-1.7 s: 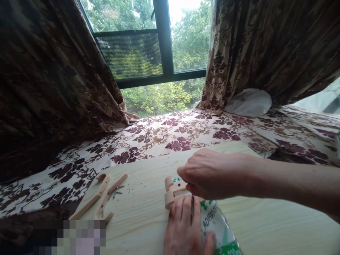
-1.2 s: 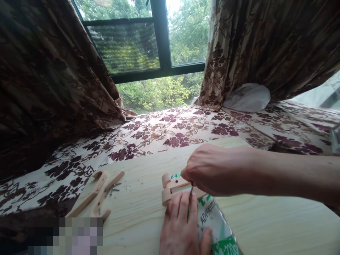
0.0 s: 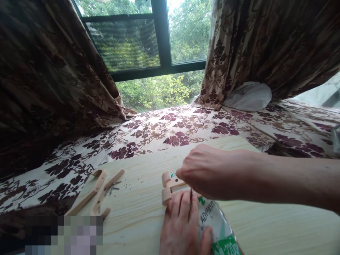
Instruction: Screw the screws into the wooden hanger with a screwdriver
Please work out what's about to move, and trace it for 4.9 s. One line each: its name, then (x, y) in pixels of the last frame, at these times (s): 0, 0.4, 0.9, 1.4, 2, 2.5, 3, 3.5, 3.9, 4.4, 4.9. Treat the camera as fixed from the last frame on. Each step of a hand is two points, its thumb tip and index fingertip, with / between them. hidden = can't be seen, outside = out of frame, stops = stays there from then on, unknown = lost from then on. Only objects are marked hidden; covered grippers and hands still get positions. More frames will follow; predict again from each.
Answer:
black-handled screwdriver: (191, 190) (191, 190) (191, 189) (191, 183) (191, 188) (190, 185) (191, 185) (191, 188) (192, 179) (232, 185) (216, 210)
wooden hanger hooks on green-and-white backing: (182, 188) (181, 189) (182, 189) (182, 188) (182, 188) (182, 189) (183, 189) (182, 189) (183, 189) (184, 187) (174, 193)
left hand: (209, 228)/(196, 196) (209, 228)/(196, 195) (209, 228)/(196, 196) (209, 231)/(196, 197) (209, 229)/(196, 196) (210, 228)/(197, 196) (209, 229)/(197, 197) (209, 228)/(197, 196) (209, 229)/(196, 196) (208, 230)/(194, 196) (185, 236)/(183, 204)
right hand: (197, 178)/(202, 187) (193, 179)/(194, 187) (196, 175)/(196, 180) (196, 172)/(200, 179) (195, 176)/(198, 181) (196, 173)/(200, 180) (195, 172)/(200, 179) (195, 175)/(199, 184) (197, 177)/(196, 179) (229, 178)/(230, 183) (215, 199)/(215, 202)

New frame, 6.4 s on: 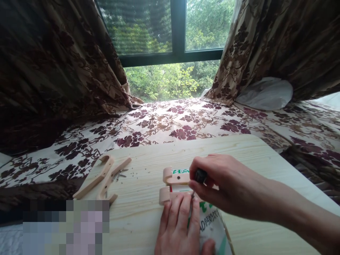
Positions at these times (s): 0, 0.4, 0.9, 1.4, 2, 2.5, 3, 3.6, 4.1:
black-handled screwdriver: (199, 178) (198, 185) (188, 183) (203, 179) (202, 177) (206, 176) (201, 179) (195, 182) (192, 184)
left hand: (211, 238)/(197, 203) (210, 237)/(197, 200) (207, 235)/(197, 201) (205, 234)/(198, 201) (203, 236)/(200, 203) (206, 237)/(198, 200) (212, 240)/(199, 200) (215, 240)/(200, 201) (215, 240)/(199, 201)
right hand: (193, 184)/(198, 188) (193, 191)/(200, 190) (186, 189)/(191, 185) (199, 181)/(201, 182) (199, 179)/(200, 179) (204, 179)/(207, 181) (183, 183)/(181, 186) (192, 183)/(192, 185) (193, 187)/(194, 188)

